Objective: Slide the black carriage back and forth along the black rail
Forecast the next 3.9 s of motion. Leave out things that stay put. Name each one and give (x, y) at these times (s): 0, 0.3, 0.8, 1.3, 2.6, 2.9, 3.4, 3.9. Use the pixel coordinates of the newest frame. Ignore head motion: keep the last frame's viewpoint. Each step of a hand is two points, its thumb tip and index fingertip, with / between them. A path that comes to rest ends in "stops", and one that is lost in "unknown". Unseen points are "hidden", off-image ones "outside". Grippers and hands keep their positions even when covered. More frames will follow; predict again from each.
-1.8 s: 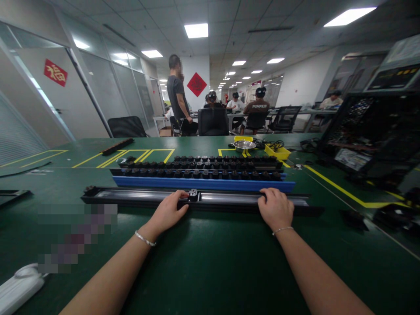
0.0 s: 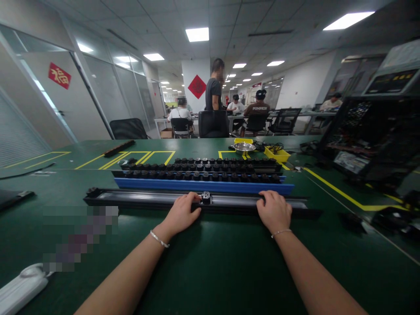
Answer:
small black carriage: (206, 198) (209, 198) (216, 198) (220, 199) (231, 197) (232, 197) (239, 198) (253, 197)
left hand: (198, 209)/(200, 200) (203, 203)/(202, 196) (209, 210)/(210, 200) (212, 213)/(214, 200) (213, 219)/(219, 201) (209, 220)/(217, 201) (207, 218)/(215, 201) (207, 215)/(214, 201)
right hand: (263, 199)/(260, 194) (263, 200)/(260, 194) (262, 199)/(258, 194) (243, 200)/(237, 195) (229, 197)/(230, 191) (230, 197)/(231, 191) (238, 197)/(238, 192) (251, 198)/(252, 191)

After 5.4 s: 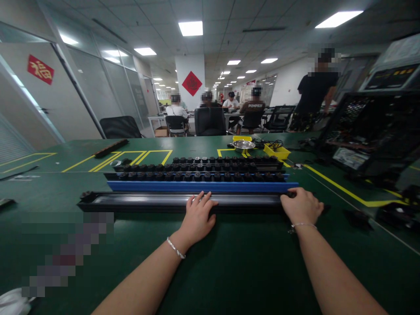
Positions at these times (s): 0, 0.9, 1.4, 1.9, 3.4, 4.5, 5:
small black carriage: (291, 196) (307, 197) (314, 198) hidden (342, 205) hidden (340, 209)
left hand: (212, 216)/(217, 204) (211, 215)/(217, 204) (211, 216)/(217, 204) (211, 216)/(217, 204) (212, 216)/(217, 204) (146, 178)/(140, 166) unknown
right hand: (285, 195)/(289, 193) (298, 196)/(301, 192) (304, 196)/(309, 192) unknown

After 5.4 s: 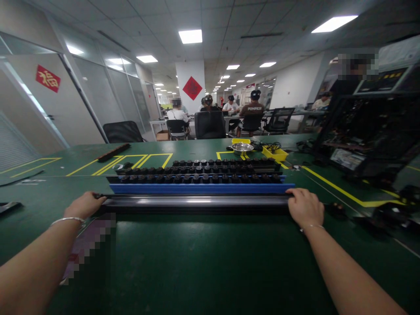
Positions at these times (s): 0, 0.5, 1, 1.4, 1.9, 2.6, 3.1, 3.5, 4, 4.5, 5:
small black carriage: (98, 198) (105, 198) (112, 197) (117, 197) (125, 198) (138, 198) (142, 198) (144, 198) (145, 198) (151, 196) (156, 197)
left hand: (105, 196)/(97, 200) (114, 197)/(107, 203) (120, 197)/(112, 204) (125, 197)/(117, 204) (132, 197)/(123, 203) (144, 196)/(135, 203) (149, 196)/(139, 203) (150, 196)/(141, 203) (152, 195)/(144, 199) (158, 194)/(148, 196) (162, 194)/(154, 196)

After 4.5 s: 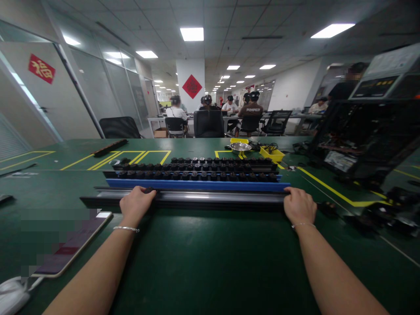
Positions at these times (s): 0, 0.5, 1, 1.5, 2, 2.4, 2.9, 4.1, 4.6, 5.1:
small black carriage: (149, 192) (154, 192) (157, 192) (161, 192) (164, 193) (166, 192) (173, 193) (185, 193) (188, 193) (191, 194)
left hand: (155, 190)/(145, 192) (160, 190)/(152, 192) (163, 190)/(154, 193) (166, 190)/(157, 193) (170, 191)/(161, 192) (172, 192)/(163, 193) (176, 194)/(168, 193) (183, 198)/(180, 195) (185, 200)/(184, 196) (187, 202)/(187, 198)

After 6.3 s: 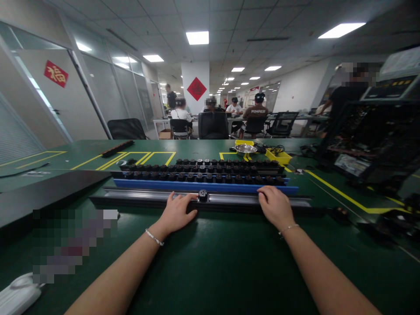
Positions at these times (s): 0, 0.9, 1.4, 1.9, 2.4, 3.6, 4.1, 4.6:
small black carriage: (203, 195) (206, 196) (207, 196) (210, 196) (212, 197) (216, 197) (218, 197) (220, 197)
right hand: (261, 194)/(257, 193) (222, 215)/(213, 201) (223, 216)/(212, 200) (223, 215)/(214, 201) (223, 213)/(216, 201) (227, 211)/(219, 202) (228, 211)/(222, 202) (229, 210)/(223, 203)

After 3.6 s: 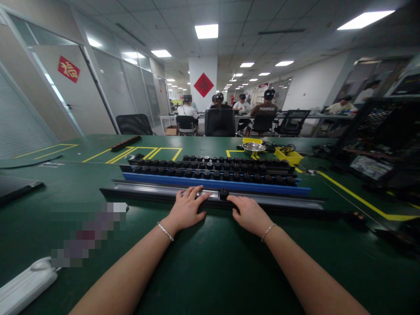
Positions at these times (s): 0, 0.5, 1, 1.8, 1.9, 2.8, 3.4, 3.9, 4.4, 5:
small black carriage: (224, 194) (226, 195) (228, 194) (234, 195) (234, 195) (236, 195) (240, 196) (242, 196) stops
right hand: (235, 209)/(227, 200) (236, 209)/(229, 200) (237, 208)/(231, 201) (241, 204)/(237, 203) (240, 202)/(238, 203) (234, 196)/(233, 190) (238, 197)/(237, 191) (239, 195)/(239, 191) (240, 195)/(240, 192) (242, 195)/(244, 186)

